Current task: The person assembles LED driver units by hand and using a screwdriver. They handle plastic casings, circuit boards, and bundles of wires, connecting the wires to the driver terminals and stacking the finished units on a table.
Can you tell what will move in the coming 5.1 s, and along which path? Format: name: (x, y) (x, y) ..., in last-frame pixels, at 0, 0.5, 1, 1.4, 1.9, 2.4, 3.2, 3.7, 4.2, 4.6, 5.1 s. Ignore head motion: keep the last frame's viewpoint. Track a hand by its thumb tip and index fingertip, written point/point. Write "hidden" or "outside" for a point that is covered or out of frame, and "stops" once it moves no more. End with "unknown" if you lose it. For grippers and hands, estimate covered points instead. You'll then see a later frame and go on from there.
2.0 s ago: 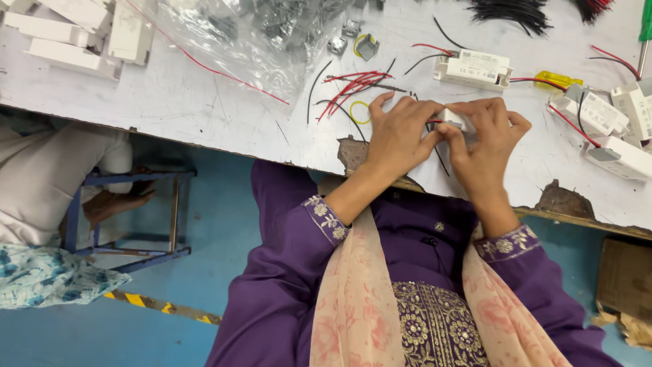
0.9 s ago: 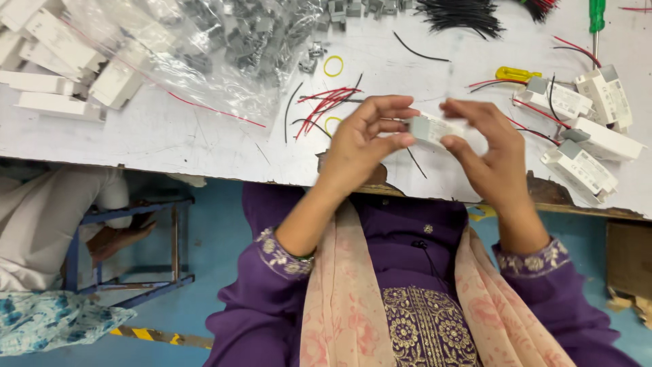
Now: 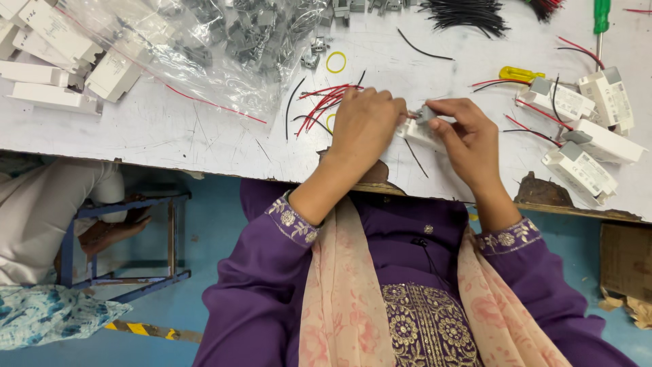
white LED driver with wires: (582, 171) (582, 171) (582, 171) (582, 171) (582, 171) (582, 171) (582, 171) (555, 171) hidden hidden hidden
white LED driver with wires: (428, 133) (433, 146) (434, 146) (436, 141) (433, 135) (434, 141) hidden hidden hidden hidden hidden
white LED driver with wires: (557, 102) (557, 102) (557, 102) (557, 102) (557, 102) (557, 102) (557, 102) (557, 102) (557, 102) (557, 102) outside
white LED driver with wires: (606, 143) (606, 143) (606, 143) (606, 143) (606, 143) (606, 143) (606, 143) (576, 150) hidden hidden hidden
white LED driver with wires: (609, 99) (609, 99) (609, 99) (609, 99) (609, 99) (609, 99) (609, 99) (609, 99) (609, 99) (617, 83) outside
grey plastic end cap: (425, 115) (428, 138) (426, 141) (425, 134) (424, 140) (426, 147) hidden hidden hidden hidden hidden
left hand: (404, 116)/(401, 116) (408, 146)/(404, 141) (407, 147)/(404, 142) (408, 132)/(406, 130) (423, 152)/(419, 123) (418, 149)/(416, 128) (416, 145)/(414, 131) (395, 151)/(397, 139) (413, 150)/(413, 141) (421, 149)/(421, 138) (424, 148)/(426, 137)
right hand: (432, 120)/(431, 102) (430, 145)/(428, 125) (426, 146)/(425, 132) (421, 145)/(425, 118) (422, 146)/(428, 120) (413, 142)/(429, 129) outside (532, 183)/(580, 140) unknown

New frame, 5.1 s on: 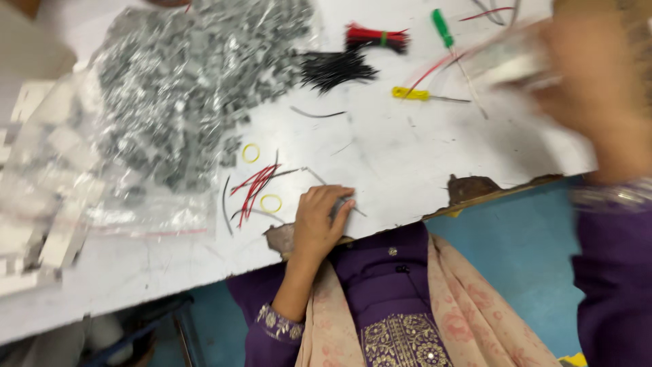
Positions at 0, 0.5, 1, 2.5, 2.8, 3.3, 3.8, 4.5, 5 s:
white LED driver without wires: hidden hidden hidden outside (292, 222) (324, 244) (371, 164) (358, 172) (358, 172)
white LED driver without wires: hidden hidden hidden outside (336, 204) (363, 241) (387, 165) (381, 169) (369, 176)
white LED driver without wires: hidden hidden hidden hidden hidden hidden hidden outside (350, 267)
white LED driver without wires: hidden hidden hidden hidden hidden hidden hidden outside (342, 228)
left hand: (352, 202)/(350, 192) (353, 207)/(351, 198) outside outside (273, 181)/(310, 155) (329, 169)/(364, 180) (10, 300)/outside (14, 344)/outside (343, 232)/(362, 222)
right hand: (473, 121)/(470, 84) (403, 189)/(393, 170) (421, 224)/(410, 220) (377, 199)/(372, 189) (362, 226)/(351, 186) (374, 255)/(327, 210) (404, 178)/(405, 128) (394, 184)/(395, 177) (357, 228)/(337, 190)

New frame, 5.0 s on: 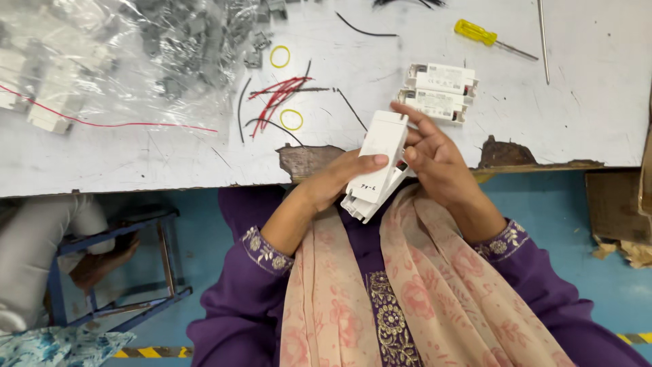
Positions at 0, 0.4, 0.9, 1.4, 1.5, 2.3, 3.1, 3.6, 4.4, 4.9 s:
white LED driver without wires: (371, 199) (364, 171) (346, 158) (354, 152) (355, 144) hidden hidden hidden (434, 133) (434, 133)
white LED driver without wires: (379, 155) (493, 94) (414, 146) (400, 149) (390, 150) hidden hidden hidden (434, 159) (434, 159)
left hand: (379, 158)/(395, 161) (360, 136)/(388, 145) (347, 144)/(353, 126) (363, 151)/(342, 110) (366, 148)/(346, 106) (409, 148)/(399, 120) unknown
right hand: (402, 152)/(389, 112) (511, 99)/(508, 73) (398, 156)/(408, 125) (397, 158)/(411, 125) (392, 159)/(401, 128) (345, 181)/(345, 145) unknown

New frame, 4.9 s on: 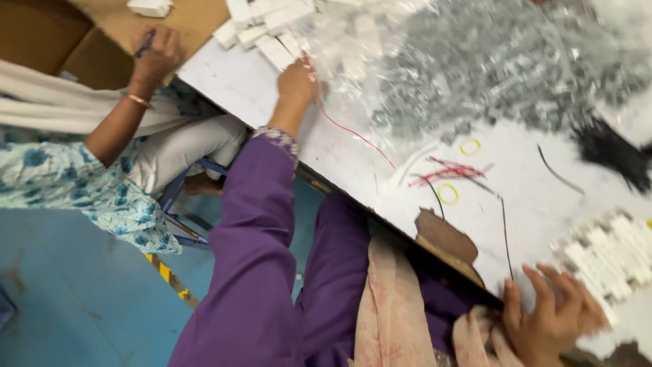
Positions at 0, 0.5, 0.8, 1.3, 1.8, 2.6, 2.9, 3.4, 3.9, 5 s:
white LED driver without wires: (593, 265) (593, 265) (593, 265) (593, 265) (593, 265) (593, 265) (593, 265) (593, 265) (593, 265) (566, 234)
white LED driver without wires: (579, 283) (579, 283) (579, 283) (579, 283) (579, 283) (579, 283) (579, 283) (579, 283) (579, 283) (553, 252)
white LED driver without wires: hidden (438, 238) (523, 295) (554, 326) (601, 335) (582, 309) (591, 344) (575, 314) (561, 290) (540, 272)
white LED driver without wires: hidden (408, 211) (478, 260) (467, 253) (486, 276) (555, 322) (532, 317) (524, 320) (541, 307) (524, 294)
left hand: (320, 81)/(305, 66) (421, 240)/(422, 218) (500, 294)/(498, 276) (482, 284)/(474, 261) (494, 313)/(492, 284) (542, 348)/(542, 304) (533, 346)/(550, 354) (479, 271)/(477, 274) (532, 365)/(560, 350) (528, 249)/(519, 206)
right hand: (510, 280)/(526, 271) (493, 298)/(520, 259) (518, 318)/(556, 288) (603, 346)/(547, 318) (600, 359)/(572, 329) (590, 351)/(569, 336) (581, 356)/(597, 338) (527, 338)/(557, 315) outside (636, 317)/(606, 262)

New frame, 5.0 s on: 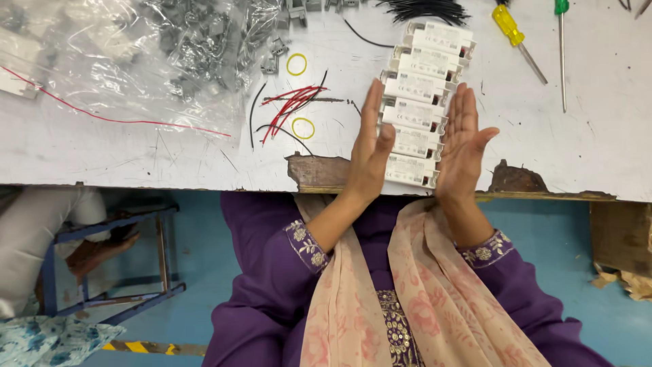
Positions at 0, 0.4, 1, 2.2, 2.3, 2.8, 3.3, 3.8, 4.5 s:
white LED driver without wires: (426, 64) (427, 63) (428, 61) (433, 77) stops
white LED driver without wires: (417, 89) (417, 89) (421, 88) (425, 103) stops
yellow-handled screwdriver: (513, 35) (513, 35) (513, 35) (515, 39) (514, 40) (525, 37) (528, 43) (527, 44) (535, 48)
bunch of black wires: (423, 9) (423, 9) (423, 9) (423, 9) (423, 9) (423, 9) (423, 9) (439, 16) (439, 17)
small bunch of red wires: (289, 105) (289, 105) (289, 105) (304, 98) (309, 96) (295, 100) (310, 103) (309, 107) (307, 112)
left hand: (380, 130)/(369, 83) (380, 62)/(371, 26) (411, 27)/outside (300, 119)/(293, 108) (300, 106)/(295, 100) (285, 141)/(283, 140) (325, 101)/(318, 98) (419, 23)/(416, 8) (410, 10)/(407, 8)
right hand: (502, 134)/(472, 92) (526, 62)/(487, 33) (496, 38)/(473, 14) (516, 72)/(529, 50) (515, 72)/(528, 52) (517, 62)/(540, 41) (523, 76)/(534, 56) (509, 72)/(519, 60) (511, 76)/(521, 65)

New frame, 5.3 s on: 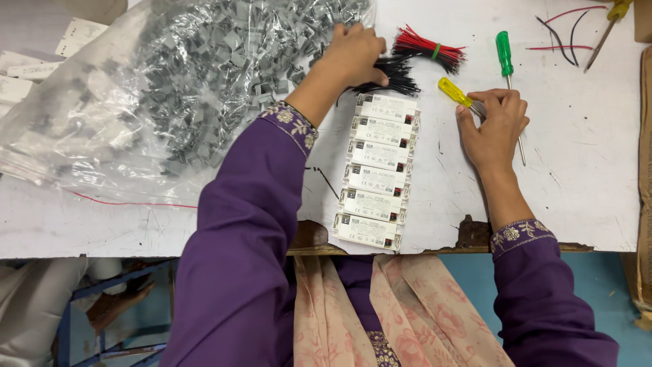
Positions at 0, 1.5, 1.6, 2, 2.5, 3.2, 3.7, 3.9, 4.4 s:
yellow-handled screwdriver: (461, 98) (462, 97) (463, 97) (460, 108) (460, 108) (460, 108) (460, 108) (460, 108) (464, 82)
bunch of black wires: (387, 73) hidden hidden (364, 20) (380, 177) (357, 183) (338, 182) (320, 179) (314, 198)
right hand: (460, 110)/(469, 100) (467, 114)/(470, 104) (467, 115)/(471, 104) (479, 102)/(484, 94) (410, 161)/(369, 150) (378, 170)/(343, 165) (393, 174)/(332, 169) (421, 172)/(385, 166) (471, 94)/(471, 80)

